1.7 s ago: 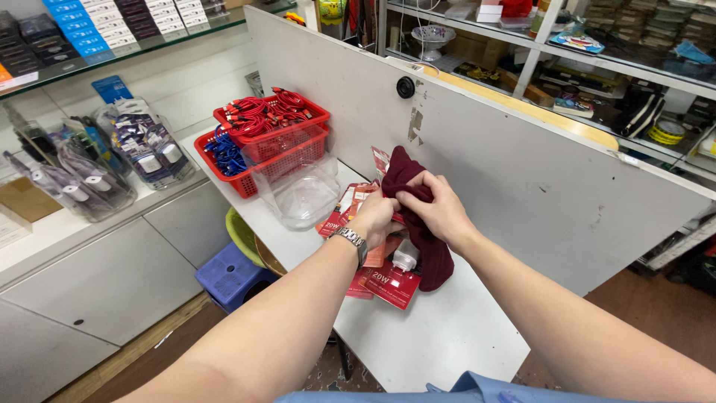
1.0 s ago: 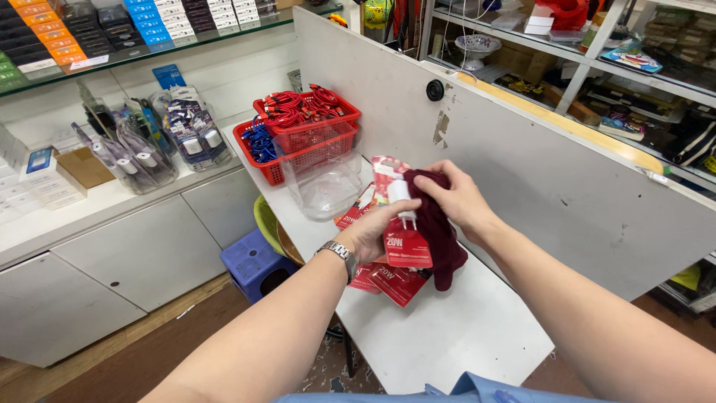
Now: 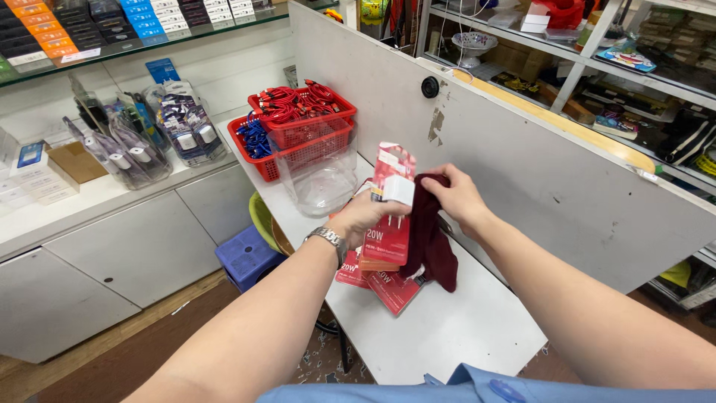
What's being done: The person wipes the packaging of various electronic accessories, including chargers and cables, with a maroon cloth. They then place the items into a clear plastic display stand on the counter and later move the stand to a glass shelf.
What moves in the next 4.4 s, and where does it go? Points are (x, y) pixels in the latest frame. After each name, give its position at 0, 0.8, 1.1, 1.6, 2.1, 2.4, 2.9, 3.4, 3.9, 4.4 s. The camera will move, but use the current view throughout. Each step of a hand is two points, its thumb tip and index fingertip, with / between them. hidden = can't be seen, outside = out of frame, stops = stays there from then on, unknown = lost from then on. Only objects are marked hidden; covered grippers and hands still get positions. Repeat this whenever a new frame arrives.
maroon cloth: (431, 235) (436, 260) (437, 264) (439, 277) (439, 277) (439, 277) (439, 277) (459, 272) (472, 202) (412, 183)
red 20W charger pack: (389, 207) (433, 184) (395, 183) (367, 138) (327, 136) (328, 142) stops
orange 30W charger pack: hidden hidden (368, 242) (368, 242) (368, 242) (368, 242) (368, 242) (367, 230) (370, 232) (393, 224)
left hand: (407, 210)/(405, 203) (443, 182)/(424, 168) (409, 182)/(390, 172) (353, 156)/(334, 135) (302, 138)/(306, 136) (305, 146)/(313, 144) (389, 195)/(393, 197) (392, 225)/(374, 206) (390, 239)/(351, 217) (405, 218)/(399, 196)
right hand: (426, 178)/(424, 173) (477, 167)/(424, 198) (464, 225)/(455, 239) (401, 103)/(398, 105) (346, 120)/(346, 119) (347, 124)/(350, 117) (423, 203)/(433, 206) (457, 273)/(468, 259) (489, 191)/(482, 189) (414, 182)/(411, 165)

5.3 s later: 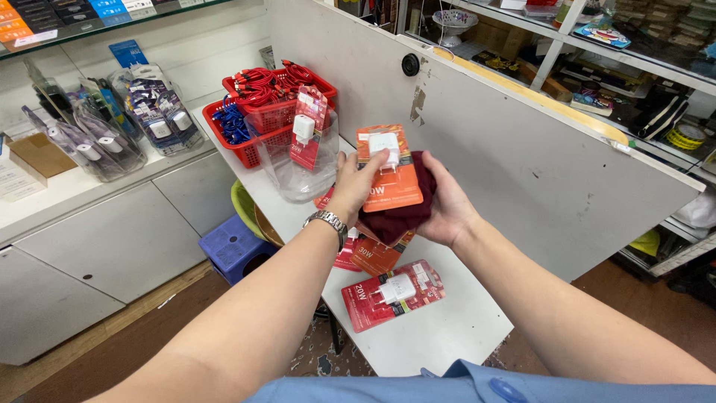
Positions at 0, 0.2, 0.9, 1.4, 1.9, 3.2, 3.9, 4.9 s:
maroon cloth: (403, 213) (414, 210) (449, 222) (447, 255) (447, 255) (435, 249) (402, 189) (384, 184)
orange 30W charger pack: (387, 167) (384, 170) (387, 182) (340, 165) (261, 92) (296, 147) stops
orange 30W charger pack: (393, 220) (393, 220) (393, 220) (393, 220) (393, 220) (395, 225) (370, 198) (344, 189)
left hand: (384, 148)/(367, 147) (382, 158)/(367, 158) (386, 167)/(381, 164) (354, 175)/(351, 144) (276, 115)/(280, 109) (376, 226)/(380, 234) (352, 175)/(359, 187) (329, 181)/(341, 175)
right hand: (427, 151)/(392, 160) (432, 160)/(402, 170) (447, 211)/(455, 199) (385, 136)/(383, 136) (326, 90)/(323, 89) (421, 268)/(442, 229) (398, 186)/(412, 174) (379, 194)/(395, 172)

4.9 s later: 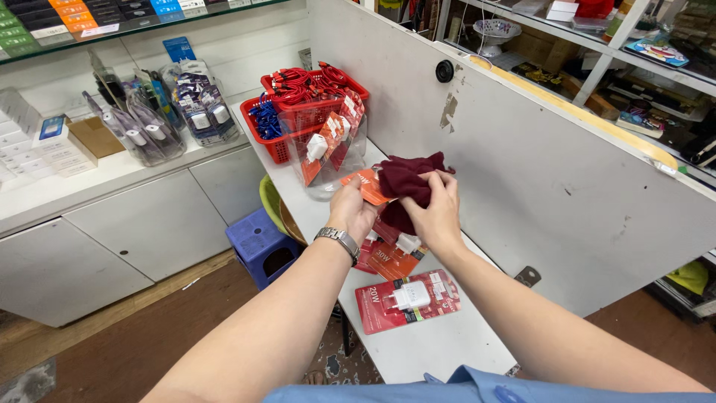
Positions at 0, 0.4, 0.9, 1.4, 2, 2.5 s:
maroon cloth: (409, 185) (415, 194) (437, 194) (422, 185) (441, 168) (440, 225)
orange 30W charger pack: (369, 186) (386, 187) (400, 203) (394, 205) (397, 194) (340, 183)
left hand: (355, 177)/(368, 173) (375, 195)/(371, 185) (407, 193)/(386, 187) (409, 219)/(400, 184) (399, 194)/(394, 175) (350, 178)/(330, 167)
right hand: (404, 194)/(422, 174) (414, 175)/(420, 183) (429, 191)/(448, 180) (420, 165)/(418, 159) (430, 149)/(409, 155) (430, 194)/(433, 198)

